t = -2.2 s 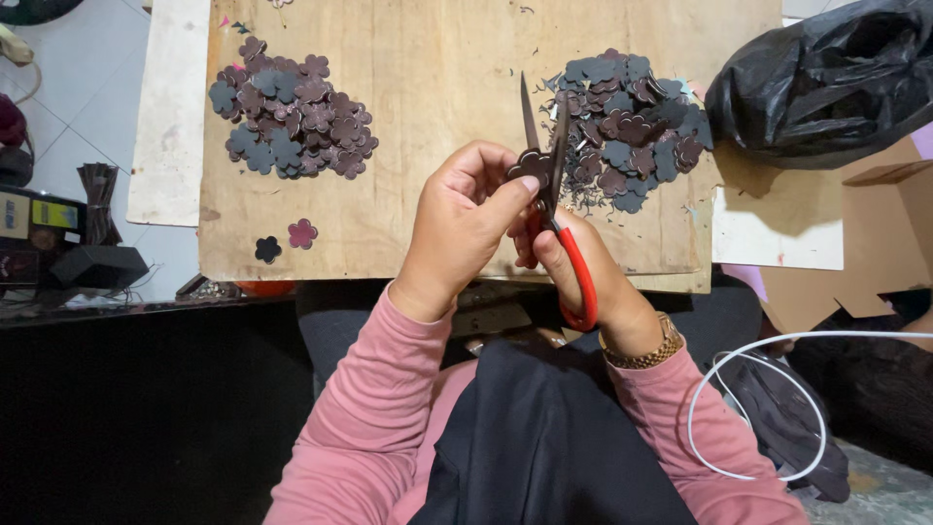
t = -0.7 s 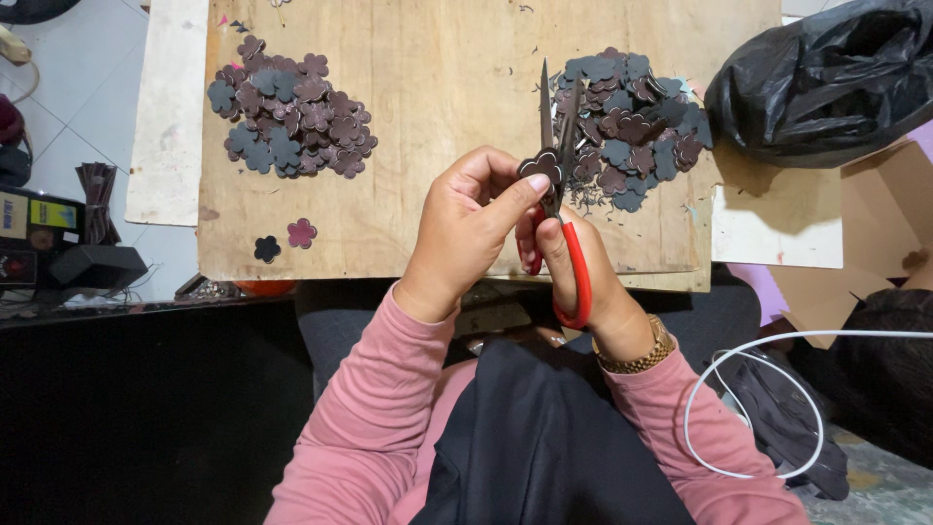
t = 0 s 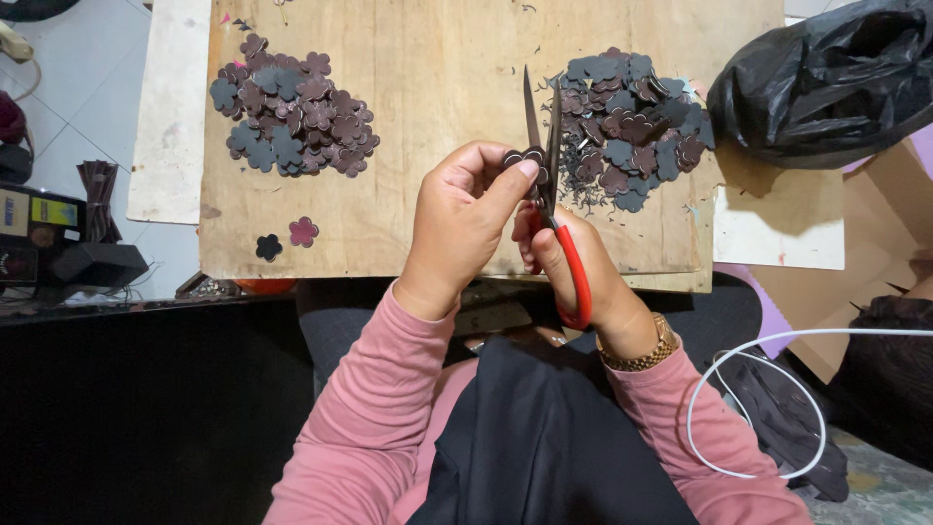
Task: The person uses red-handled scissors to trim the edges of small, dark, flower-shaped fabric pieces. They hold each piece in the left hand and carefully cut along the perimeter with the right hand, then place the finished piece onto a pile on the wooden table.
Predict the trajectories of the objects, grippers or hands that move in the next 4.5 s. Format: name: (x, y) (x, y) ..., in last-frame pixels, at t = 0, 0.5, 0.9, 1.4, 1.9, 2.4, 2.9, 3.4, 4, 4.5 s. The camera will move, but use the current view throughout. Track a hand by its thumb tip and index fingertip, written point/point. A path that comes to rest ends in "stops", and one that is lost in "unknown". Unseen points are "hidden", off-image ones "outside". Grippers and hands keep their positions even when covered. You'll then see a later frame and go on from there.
red-handled scissors: (548, 210) (541, 205) (542, 205) (539, 207) (536, 210) (533, 205) (534, 202) (529, 202) stops
dark brown flower-shaped fabric piece: (526, 165) (517, 163) (512, 161) (503, 158) (495, 154) (493, 141) (496, 140) (495, 138) (505, 153) (508, 131)
left hand: (527, 166)/(528, 170) (521, 165)/(522, 167) (512, 162)/(515, 160) (502, 160)/(508, 155) (496, 156)/(500, 154) (495, 145)/(492, 135) (498, 143)/(497, 132) (493, 146)/(486, 132) (503, 157)/(505, 148) (502, 152)/(496, 144)
right hand: (541, 237)/(517, 235) (534, 228)/(517, 236) (532, 227)/(519, 234) (531, 230)/(520, 241) (525, 234)/(520, 246) (526, 227)/(515, 238) (527, 221)/(514, 233) (522, 225)/(511, 233) (519, 223)/(509, 242) (528, 239)/(499, 237)

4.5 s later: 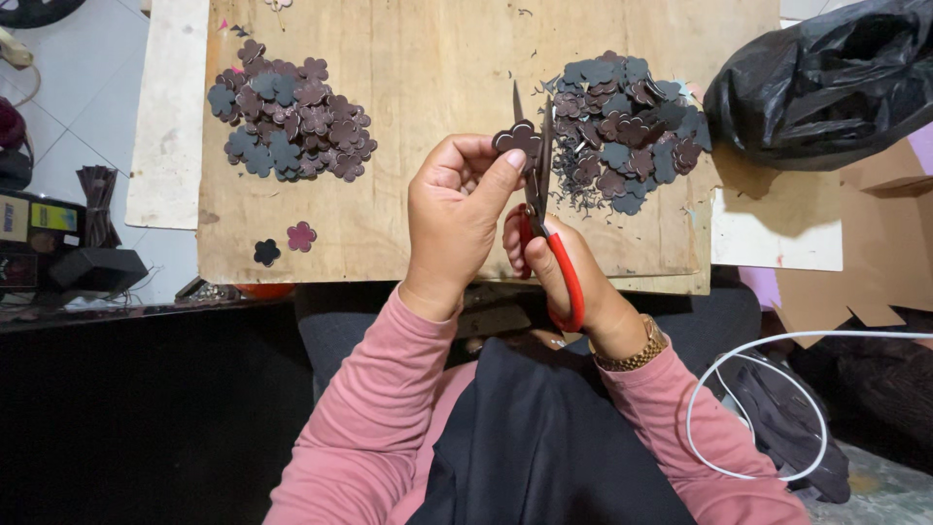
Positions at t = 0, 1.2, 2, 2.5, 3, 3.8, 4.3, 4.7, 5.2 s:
red-handled scissors: (536, 216) (527, 229) (541, 219) (537, 218) (543, 217) (526, 236) (533, 230) (534, 235) (535, 241)
dark brown flower-shaped fabric piece: (518, 144) (512, 179) (519, 156) (516, 152) (526, 153) (497, 165) (512, 160) (511, 162) (513, 170)
left hand: (512, 164)/(506, 156) (513, 180)/(505, 179) (508, 165)/(507, 155) (513, 171)/(516, 171) (523, 174)/(523, 179) (485, 183)/(485, 188) (494, 176)/(490, 176) (490, 181)/(484, 180) (492, 190)/(486, 189)
right hand: (538, 247)/(508, 244) (528, 251)/(503, 251) (542, 246)/(516, 250) (537, 249)/(509, 247) (546, 244)/(515, 251) (526, 273)/(509, 265) (529, 260)/(514, 261) (539, 278)/(506, 258) (531, 290)/(517, 271)

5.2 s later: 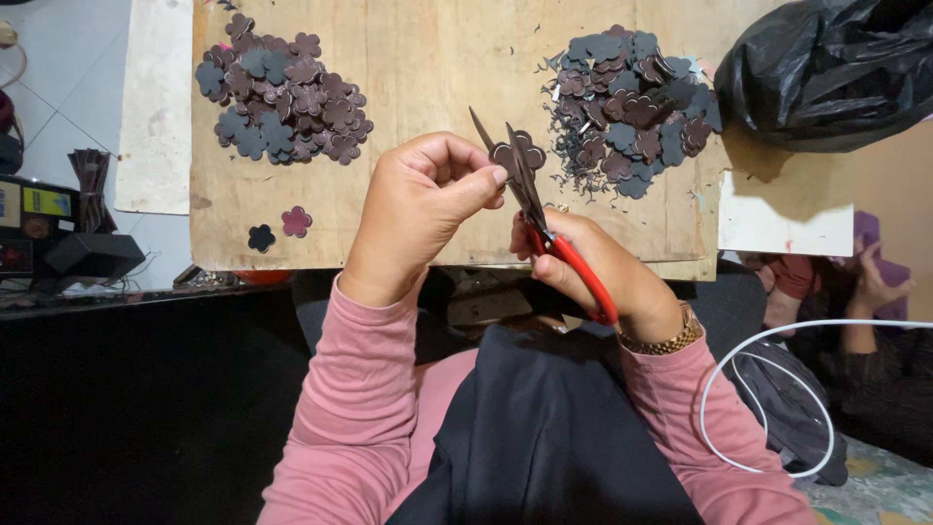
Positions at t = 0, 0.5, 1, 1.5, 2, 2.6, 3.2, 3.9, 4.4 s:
red-handled scissors: (538, 222) (533, 224) (534, 210) (537, 202) (526, 214) (587, 175) (600, 163) (563, 176) (536, 210)
dark brown flower-shaped fabric piece: (518, 155) (516, 160) (516, 145) (518, 133) (512, 156) (527, 149) (529, 161) (492, 138) (497, 134)
left hand: (499, 174)/(493, 173) (497, 177)/(491, 179) (497, 163)/(491, 165) (499, 153)/(495, 154) (496, 176)/(496, 175) (511, 171)/(512, 164) (521, 165)/(531, 164) (486, 148)/(485, 134) (486, 149)/(485, 125)
right hand: (535, 267)/(521, 250) (529, 270)/(515, 250) (540, 254)/(530, 250) (540, 234)/(527, 245) (526, 243)/(513, 244) (540, 199)/(532, 193) (541, 187)/(529, 190) (520, 213)/(527, 215) (513, 245)/(507, 234)

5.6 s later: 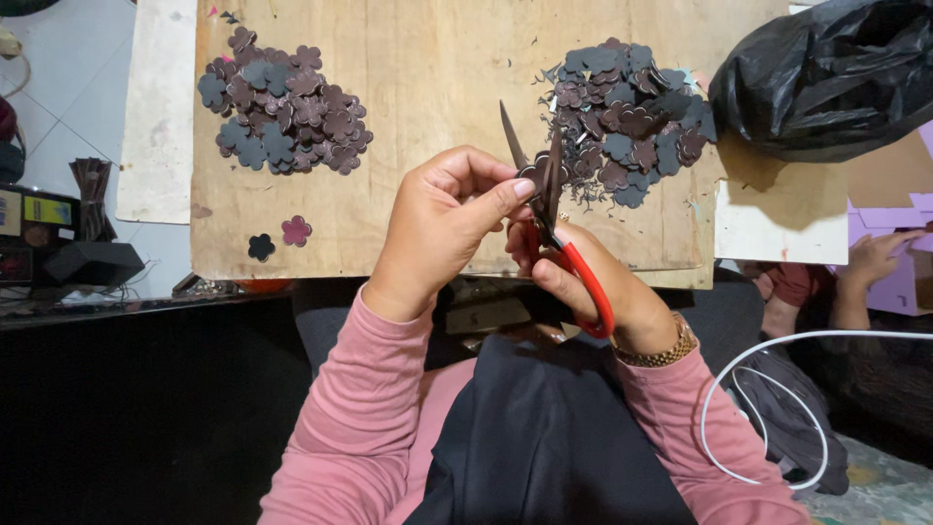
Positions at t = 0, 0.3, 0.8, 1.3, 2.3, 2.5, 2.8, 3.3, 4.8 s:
red-handled scissors: (545, 226) (548, 220) (540, 216) (631, 153) (600, 167) (563, 192) (541, 208) stops
dark brown flower-shaped fabric piece: (541, 176) (543, 168) (524, 136) (545, 152) (516, 163) (516, 164) (524, 157) (528, 182) (507, 173)
left hand: (521, 186)/(517, 184) (523, 177)/(518, 176) (503, 152)/(498, 145) (520, 165)/(516, 154) (511, 168)/(512, 140) (503, 153)/(495, 146) (514, 162)/(495, 156) (516, 167)/(507, 163) (511, 171)/(491, 115)
right hand: (538, 274)/(514, 250) (548, 262)/(521, 251) (518, 254)/(518, 237) (568, 182)/(559, 171) (538, 200)/(548, 180) (516, 228)/(524, 193) (512, 248)/(503, 212) (527, 253)/(506, 222) (540, 238)/(523, 243)

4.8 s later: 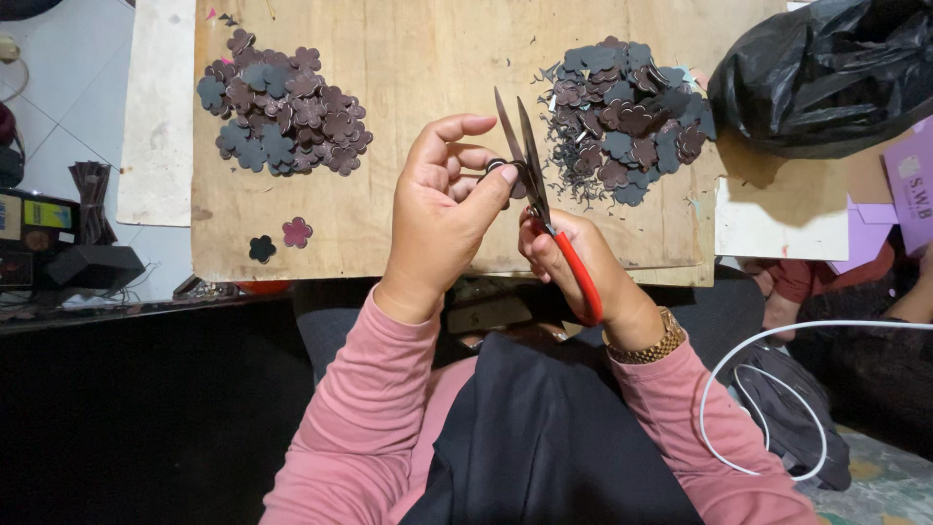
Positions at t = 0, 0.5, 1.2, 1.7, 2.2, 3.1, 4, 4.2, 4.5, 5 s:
red-handled scissors: (541, 210) (544, 215) (533, 214) (533, 216) (531, 222) (537, 217) (542, 217) (538, 218) (535, 228) (525, 227)
dark brown flower-shaped fabric piece: (506, 176) (495, 173) (495, 162) (495, 153) (504, 151) (523, 155) (528, 151) (525, 158) (502, 152) (500, 165)
left hand: (509, 174)/(490, 120) (504, 174)/(482, 113) (505, 167)/(505, 159) (496, 169)/(492, 131) (493, 167)/(481, 131) (512, 172)/(480, 148) (520, 177)/(519, 172) (513, 181)/(516, 185) (494, 171)/(493, 178) (486, 180)/(479, 189)
right hand: (538, 240)/(522, 244) (543, 243)/(519, 248) (531, 244)/(505, 242) (525, 248)/(508, 243) (526, 258)/(503, 248) (535, 252)/(503, 238) (547, 244)/(517, 259) (542, 248)/(513, 258) (550, 264)/(512, 267) (537, 268)/(514, 259)

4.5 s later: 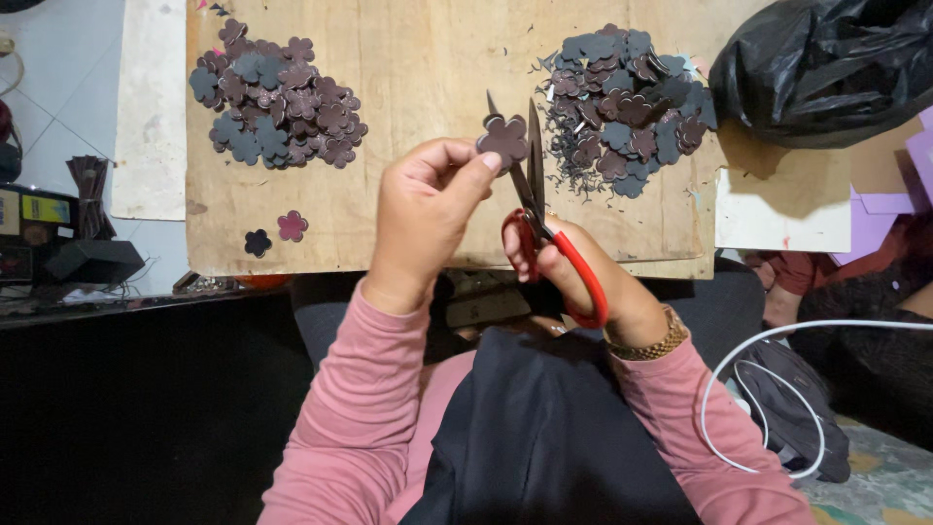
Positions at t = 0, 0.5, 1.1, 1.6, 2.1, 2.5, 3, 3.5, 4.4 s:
red-handled scissors: (536, 219) (526, 218) (526, 213) (530, 196) (554, 160) (621, 71) outside outside outside
dark brown flower-shaped fabric piece: (503, 140) (501, 153) (501, 152) (508, 141) (509, 90) (556, 71) outside outside outside
left hand: (495, 160)/(493, 167) (486, 169)/(479, 179) (484, 168)/(479, 178) (497, 158)/(494, 160) (501, 110)/(502, 114) (545, 88)/(546, 93) outside outside outside
right hand: (551, 257)/(513, 259) (538, 261)/(515, 251) (539, 248)/(524, 253) (543, 228)/(518, 236) (564, 189)/(532, 200) (571, 101)/(557, 95) (656, 17)/(642, 28) (579, 27)/(578, 48) outside

